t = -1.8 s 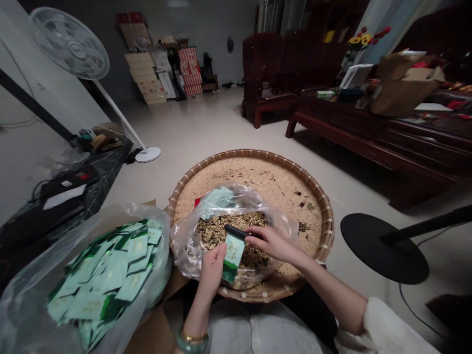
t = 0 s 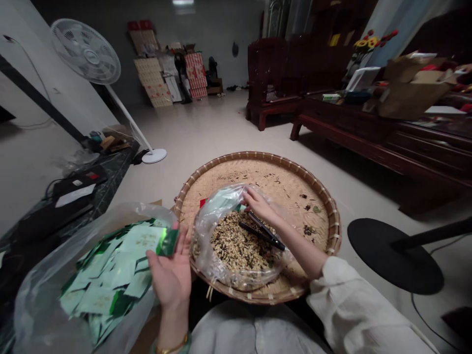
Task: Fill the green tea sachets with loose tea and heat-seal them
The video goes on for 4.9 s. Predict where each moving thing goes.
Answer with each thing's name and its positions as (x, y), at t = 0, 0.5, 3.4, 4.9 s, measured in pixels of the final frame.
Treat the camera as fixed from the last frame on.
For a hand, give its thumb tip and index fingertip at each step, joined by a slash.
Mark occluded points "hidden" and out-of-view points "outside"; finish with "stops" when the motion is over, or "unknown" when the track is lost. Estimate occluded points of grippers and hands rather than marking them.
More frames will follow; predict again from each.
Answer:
stack of empty green sachets: (223, 204) hidden (217, 212) (224, 214)
left hand: (155, 246)/(173, 229) (235, 253)/(237, 237) (217, 237)/(216, 223) (236, 257)/(240, 254)

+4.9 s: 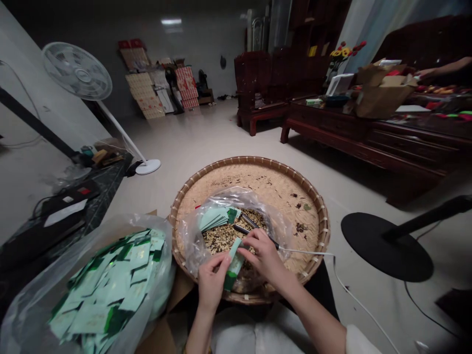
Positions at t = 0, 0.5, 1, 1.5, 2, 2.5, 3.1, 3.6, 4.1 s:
green tea sachet: (234, 263) (240, 262) (235, 263) (234, 255) (217, 253) (201, 250) (202, 250) (205, 254) (212, 252)
left hand: (230, 258)/(234, 255) (231, 258)/(235, 260) (217, 250)/(223, 256) (229, 264)/(234, 243) (224, 258)/(214, 244) (205, 251)/(202, 245) (211, 253)/(202, 247) (216, 254)/(206, 245) (226, 254)/(212, 238)
right hand: (240, 248)/(239, 248) (238, 266)/(246, 279) (241, 255)/(229, 260) (242, 244)/(233, 252) (244, 262)/(236, 236) (233, 248)/(227, 241) (217, 256)/(215, 251) (221, 267)/(216, 254) (227, 245)/(224, 242)

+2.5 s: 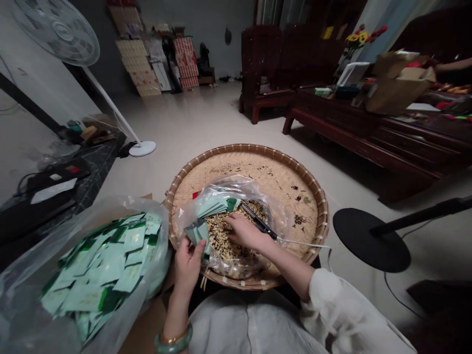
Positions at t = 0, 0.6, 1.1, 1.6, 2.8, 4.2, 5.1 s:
green tea sachet: (198, 237) (200, 237) (202, 241) (210, 239) (221, 240) (227, 236) (226, 234)
left hand: (203, 239)/(200, 232) (210, 241)/(199, 234) (215, 241)/(203, 232) (224, 242)/(210, 225) (232, 242)/(223, 225) (233, 238)/(225, 221) (234, 236)/(226, 220)
right hand: (230, 236)/(225, 229) (214, 242)/(212, 238) (218, 253)/(213, 240) (225, 233)/(222, 229) (246, 212)/(240, 210) (242, 204)/(232, 204) (235, 189)/(231, 188)

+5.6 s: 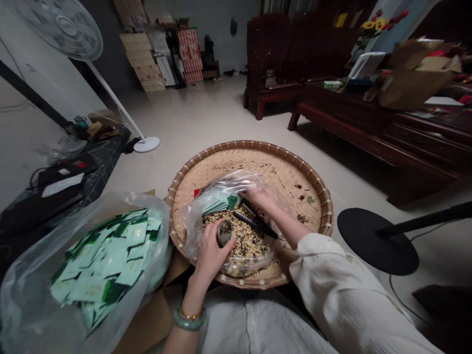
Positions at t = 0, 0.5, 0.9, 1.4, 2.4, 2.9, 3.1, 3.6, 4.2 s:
green tea sachet: (224, 234) (227, 238) (224, 240) (221, 247) (228, 236) (225, 240) (225, 238) (229, 230) (232, 240)
left hand: (231, 237)/(224, 220) (234, 242)/(227, 222) (233, 243)/(226, 224) (228, 246)/(222, 226) (229, 243)/(224, 231) (234, 245)/(230, 234) (235, 248)/(230, 237) (233, 253)/(227, 249) (231, 242)/(231, 239)
right hand: (239, 191)/(236, 186) (241, 224)/(243, 220) (232, 237)/(223, 232) (227, 246)/(222, 230) (231, 232)/(228, 231) (230, 230)/(232, 231) (230, 227)/(234, 228) (240, 218)/(244, 224) (231, 228)/(235, 232)

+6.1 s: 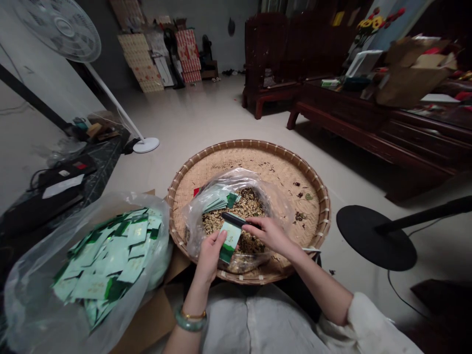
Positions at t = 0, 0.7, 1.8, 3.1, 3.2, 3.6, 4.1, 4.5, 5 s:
black handheld heat sealer: (242, 223) (243, 221) (244, 223) (252, 224) stops
green tea sachet: (229, 241) (229, 239) (228, 240) (149, 224) hidden hidden hidden hidden hidden
green tea sachet: hidden hidden hidden hidden hidden hidden (233, 226) (234, 246) (234, 253)
left hand: (230, 232)/(232, 234) (225, 232)/(228, 233) (224, 233)/(228, 235) (145, 242)/(172, 219) (159, 238)/(179, 217) (201, 219)/(189, 207) (235, 230)/(238, 227) (233, 242)/(235, 236) (233, 243)/(236, 238)
right hand: (242, 226)/(241, 229) (246, 225)/(245, 227) (247, 226)/(251, 235) (233, 203)/(234, 195) (231, 204)/(233, 194) (234, 200)/(233, 200) (244, 236)/(248, 236) (243, 231)/(231, 217) (243, 238)/(237, 233)

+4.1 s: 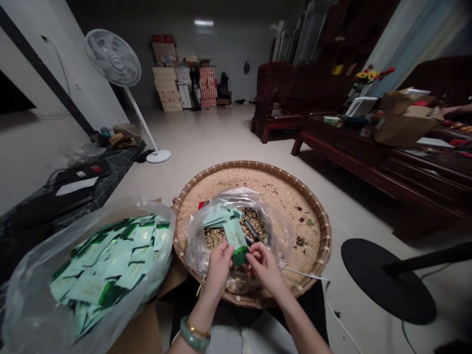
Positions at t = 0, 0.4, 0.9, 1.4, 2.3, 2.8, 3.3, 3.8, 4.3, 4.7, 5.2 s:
green tea sachet: (236, 241) (236, 260) (235, 267) (235, 256) (236, 254) (228, 247) (226, 247) (219, 244) (220, 246) (222, 247) (226, 247)
left hand: (238, 244)/(240, 243) (235, 256)/(237, 251) (235, 257)/(238, 253) (223, 246)/(228, 242) (234, 261)/(239, 244) (226, 254)/(226, 238) (223, 253)/(223, 238) (219, 250)/(216, 235) (219, 252)/(217, 236) (220, 253)/(219, 237) (224, 253)/(224, 236)
right hand: (246, 252)/(249, 253) (245, 246)/(236, 230) (245, 253)/(240, 247) (238, 256)/(235, 254) (238, 247)/(239, 260) (252, 219)/(245, 212) (251, 220)/(247, 214) (244, 221)/(242, 213) (241, 239)/(240, 231) (247, 237)/(245, 230) (258, 227)/(256, 225)

